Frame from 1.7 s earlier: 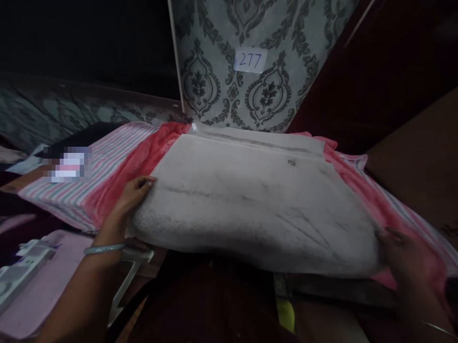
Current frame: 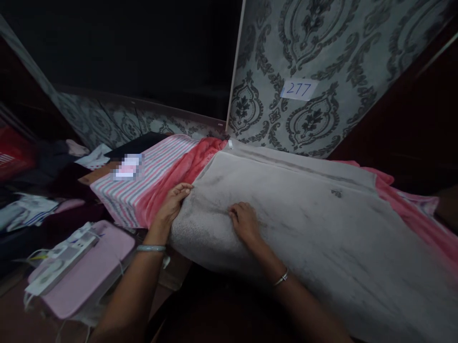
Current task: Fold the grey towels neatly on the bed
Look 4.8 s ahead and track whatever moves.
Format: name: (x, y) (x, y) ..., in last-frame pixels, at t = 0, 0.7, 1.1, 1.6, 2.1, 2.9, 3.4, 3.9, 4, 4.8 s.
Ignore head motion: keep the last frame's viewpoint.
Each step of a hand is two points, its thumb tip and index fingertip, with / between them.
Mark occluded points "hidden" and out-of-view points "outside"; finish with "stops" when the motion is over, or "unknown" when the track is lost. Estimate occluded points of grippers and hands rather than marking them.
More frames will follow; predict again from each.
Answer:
grey towel: (297, 227) (299, 228) (299, 230) (299, 230) (294, 229) (287, 226) (288, 225) (279, 219) stops
left hand: (193, 192)/(191, 189) (197, 200)/(200, 197) (195, 193)/(195, 196) (194, 193)/(195, 195) (223, 209)/(225, 209) (224, 202)/(224, 204) (223, 197)/(222, 199) (257, 218)/(259, 211) (264, 218)/(263, 217) (265, 216)/(263, 217)
right hand: (231, 213)/(229, 214) (226, 215)/(227, 208) (229, 213)/(227, 208) (231, 211)/(229, 214) (232, 210)/(229, 211) (280, 226)/(279, 224) (279, 225)/(276, 225) (275, 223)/(274, 223) (276, 223)/(275, 222) (325, 242)/(322, 240)

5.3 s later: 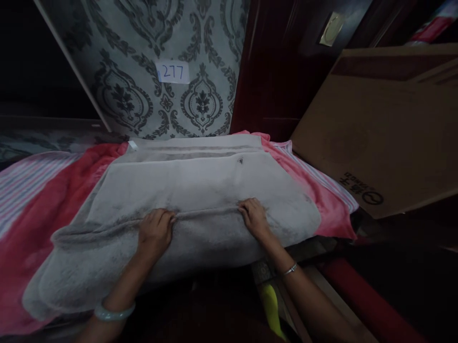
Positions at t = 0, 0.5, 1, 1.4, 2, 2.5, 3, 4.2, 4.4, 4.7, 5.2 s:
grey towel: (195, 211) (186, 208) (187, 210) (188, 207) (189, 206) (190, 207) (192, 207) (190, 209) (190, 210) (202, 214) (208, 216)
left hand: (172, 217)/(175, 218) (221, 213)/(224, 213) (222, 211)/(223, 212) (221, 210)/(222, 210) (225, 211)/(224, 211) (224, 210)/(224, 211) (223, 211)/(223, 211) (223, 211)/(224, 213) (224, 212)/(225, 213) (210, 221)/(212, 221) (122, 235)/(124, 233)
right hand: (239, 207)/(237, 210) (240, 206)/(239, 207) (275, 203)/(271, 202) (278, 201)/(274, 202) (309, 196)/(306, 190) (309, 199)/(304, 191) (313, 203)/(305, 195) (286, 204)/(283, 199) (284, 203)/(281, 203) (286, 208)/(284, 208) (285, 211)/(284, 210)

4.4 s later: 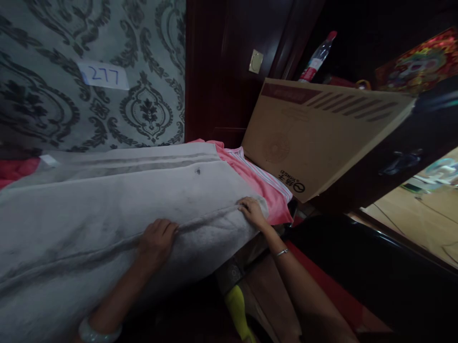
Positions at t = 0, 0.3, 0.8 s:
grey towel: (135, 234) (153, 235) (160, 235)
left hand: (176, 228)/(178, 228) (161, 241)/(165, 241) (16, 296)/(22, 292)

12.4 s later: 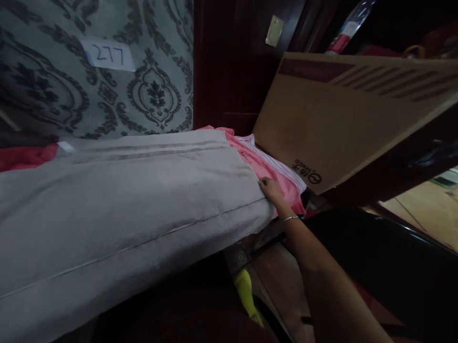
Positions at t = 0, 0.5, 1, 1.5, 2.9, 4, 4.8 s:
grey towel: (140, 214) (157, 214) (160, 217) (157, 213) (170, 206) (166, 209) (152, 210)
right hand: (261, 182)/(259, 183) (262, 185)/(261, 185) (171, 232)/(166, 224) (169, 227)/(166, 229) (155, 200)/(148, 189) (151, 197)/(145, 184) (190, 174)/(188, 165)

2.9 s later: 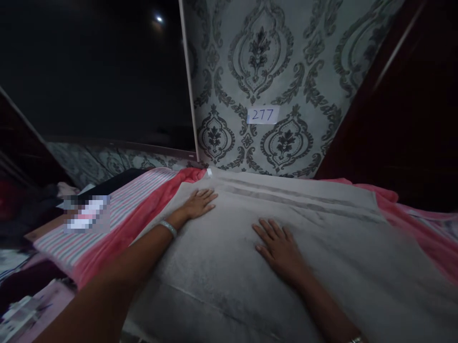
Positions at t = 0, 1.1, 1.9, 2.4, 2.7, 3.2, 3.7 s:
grey towel: (268, 262) (263, 262) (248, 252) (250, 240) (245, 237) (246, 235) (252, 239)
left hand: (214, 207)/(217, 197) (209, 184)/(210, 179) (262, 212)/(263, 201) (262, 210)/(264, 201) (263, 210)/(263, 201) (263, 210)/(262, 200) (269, 209)/(265, 199)
right hand: (256, 245)/(252, 227) (254, 242)/(252, 222) (306, 233)/(303, 218) (338, 221)/(339, 210) (385, 223)/(385, 219) (393, 220)/(393, 223) (398, 217)/(394, 215)

